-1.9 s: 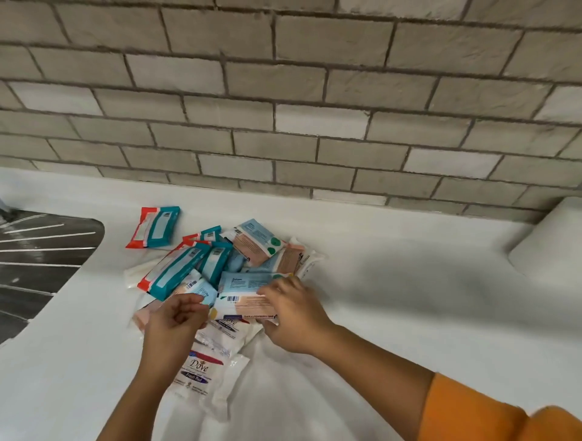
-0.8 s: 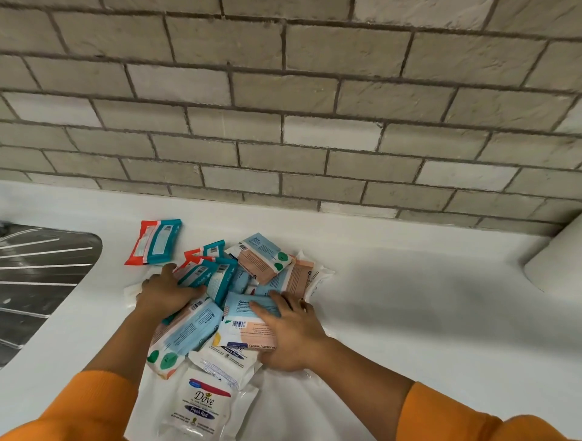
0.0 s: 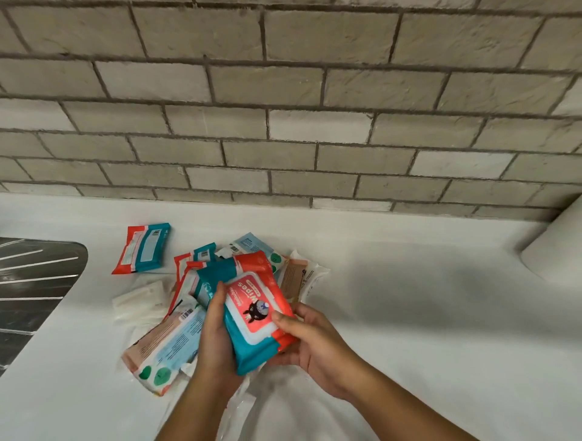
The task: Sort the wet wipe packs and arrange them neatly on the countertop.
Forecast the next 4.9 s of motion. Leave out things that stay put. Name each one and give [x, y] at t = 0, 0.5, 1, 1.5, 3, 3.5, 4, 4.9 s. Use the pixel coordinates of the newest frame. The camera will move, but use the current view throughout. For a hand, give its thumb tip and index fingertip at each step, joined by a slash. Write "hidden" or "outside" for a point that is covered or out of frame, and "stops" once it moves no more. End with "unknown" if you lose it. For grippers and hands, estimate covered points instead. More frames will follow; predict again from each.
red and teal wipes pack: [247, 309] [299, 292] [284, 286] [278, 300] [484, 291] [488, 288] [486, 284] [497, 261]
red and teal wipes pack: [142, 248] [142, 248] [148, 241] [144, 236] [385, 348] [403, 344] [411, 344] [420, 332]
left hand: [228, 284]/[262, 290] [204, 229]/[220, 237] [170, 263]/[131, 251] [138, 232]/[148, 242] [394, 338]/[385, 327] [422, 336]/[397, 323] [423, 334]/[404, 324] [426, 321]/[419, 310]
right hand: [267, 320]/[269, 312] [309, 312]/[308, 303] [295, 306]/[295, 298] [288, 312]/[289, 300] [490, 297]/[488, 293] [471, 304]/[469, 285] [487, 304]/[476, 287] [487, 282]/[482, 258]

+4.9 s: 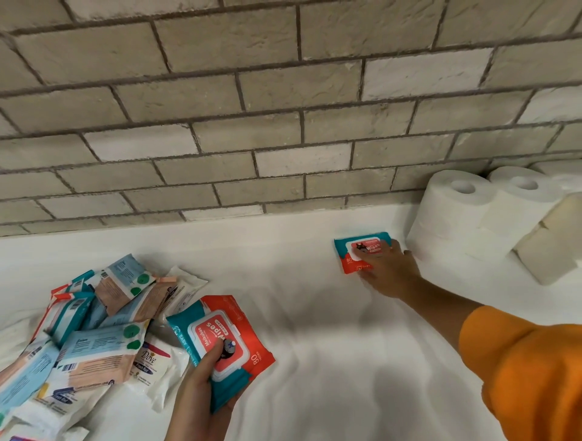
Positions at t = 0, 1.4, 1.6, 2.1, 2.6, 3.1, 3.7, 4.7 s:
red and teal wipes pack: [365, 251] [386, 247] stops
red and teal wipes pack: [220, 347] [290, 321] [294, 309] [281, 285] [289, 311] [336, 256] [335, 251] [334, 250]
left hand: [223, 336]/[224, 323] [306, 340]/[298, 316] [302, 326]/[294, 308] [265, 295]/[268, 284] [270, 275]/[274, 272] [291, 309]/[288, 298] [335, 284]/[320, 264] [185, 396]/[195, 392]
right hand: [359, 273]/[358, 248] [288, 365]/[283, 292] [302, 341]/[295, 289] [278, 318]/[294, 253] [291, 314]/[288, 295] [328, 264]/[335, 257] [328, 285]/[345, 258] [245, 372]/[239, 363]

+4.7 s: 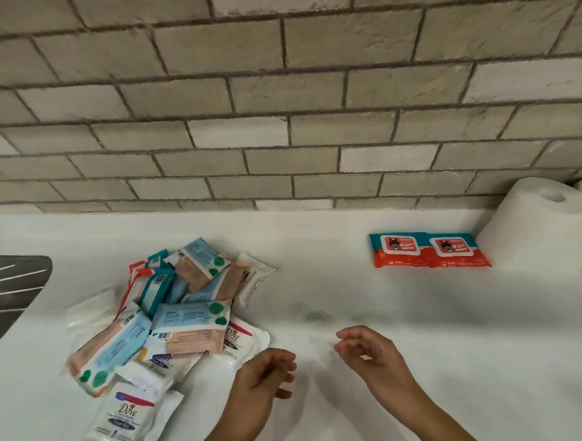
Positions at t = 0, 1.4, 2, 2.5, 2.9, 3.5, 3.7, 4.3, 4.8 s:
red and teal wipes pack: [148, 291] [128, 278] [152, 350] [195, 342] [213, 341] [222, 340] [225, 340] [244, 333] [283, 334]
red and teal wipes pack: [152, 263] [152, 263] [152, 263] [152, 263] [150, 271] [147, 268] [151, 268] [116, 301] [170, 350]
left hand: [278, 373]/[290, 369] [151, 291]/[126, 267] [170, 339]/[190, 325] [167, 305]/[183, 312] [157, 289]/[144, 281] [168, 279]/[130, 269] [164, 276]/[116, 264] [91, 310]/[126, 289] [168, 340]/[182, 328]
right hand: [338, 355]/[335, 346] [237, 346]/[229, 339] [173, 362]/[182, 357] [206, 348]/[217, 334] [231, 338]/[234, 334] [237, 338]/[239, 334] [233, 349]/[241, 338] [259, 336]/[263, 326] [301, 332]/[303, 323]

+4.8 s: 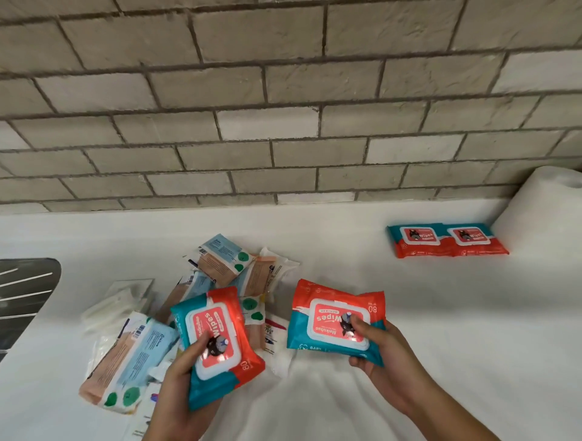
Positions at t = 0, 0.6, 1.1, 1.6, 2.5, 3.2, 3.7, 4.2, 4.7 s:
red and teal wipes pack: [337, 322] [454, 294] [455, 239] [445, 233] [476, 233] stops
red and teal wipes pack: [216, 345] [332, 337] [371, 331] [384, 322] [386, 312] [396, 314] [403, 311] [423, 236] [423, 236]
left hand: [217, 334]/[226, 322] [332, 321]/[338, 317] [364, 314]/[371, 313] [383, 307]/[382, 304] [382, 294]/[385, 295] [373, 294]/[393, 297] [372, 275]/[382, 279] [357, 306]/[365, 300] [334, 331]/[341, 326]
right hand: [352, 320]/[348, 311] [478, 289]/[471, 267] [454, 222]/[443, 213] [422, 244]/[413, 227] [455, 238]/[451, 222] [412, 300]/[406, 291] [426, 316]/[403, 302] [427, 232]/[427, 236] [432, 231]/[436, 236]

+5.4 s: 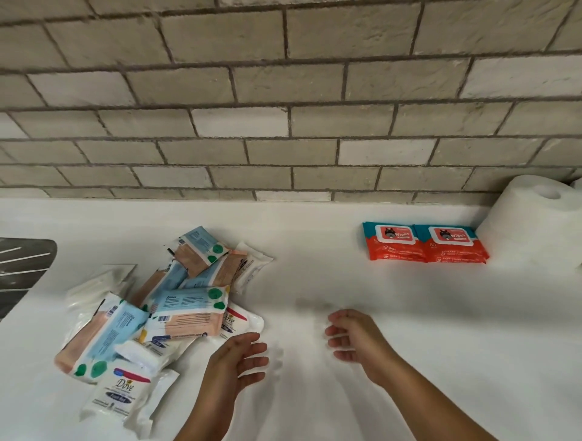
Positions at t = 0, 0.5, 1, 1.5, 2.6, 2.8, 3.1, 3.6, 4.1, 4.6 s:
pastel blue and peach wipes pack: [188, 312] [188, 312] [174, 314] [182, 315] [214, 326] [234, 324] [292, 310] [402, 280] [451, 236] [448, 237]
pastel blue and peach wipes pack: [101, 337] [101, 337] [110, 331] [116, 327] [116, 318] [140, 326] [177, 323] [211, 311] [261, 308] [287, 312]
left hand: [245, 344]/[258, 341] [169, 357]/[178, 354] [117, 321]/[121, 310] [135, 341]/[112, 300] [95, 317]/[111, 299] [124, 323]/[139, 304] [167, 318]/[179, 299] [210, 309]/[215, 289] [261, 314]/[261, 293] [292, 318]/[283, 297]
right hand: [331, 324]/[326, 324] [245, 343]/[238, 342] [169, 323]/[171, 297] [178, 354]/[171, 297] [202, 327]/[201, 314] [226, 327]/[226, 309] [291, 308]/[293, 290] [411, 281]/[412, 269] [457, 237]/[458, 238] [465, 252]/[453, 258]

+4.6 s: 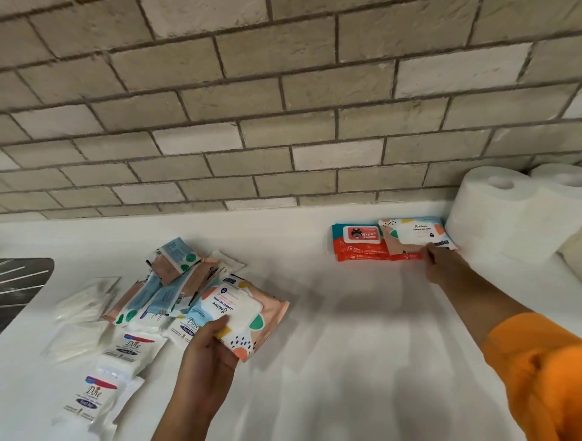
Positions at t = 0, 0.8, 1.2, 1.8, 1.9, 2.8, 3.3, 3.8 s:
pastel blue and peach wipes pack: [238, 315] [299, 316] [334, 280] [357, 234] stops
left hand: [231, 319]/[231, 300] [292, 324]/[295, 299] [304, 278]/[292, 263] [262, 314]/[264, 305] [263, 318]/[266, 309] [262, 329]/[263, 313] [201, 349]/[200, 330] [142, 323]/[146, 313]
right hand: [431, 248]/[422, 255] [351, 292]/[342, 293] [343, 281]/[341, 270] [354, 236]/[361, 237] [357, 235]/[366, 238] [338, 294]/[337, 292] [247, 334]/[238, 335] [198, 320]/[194, 319]

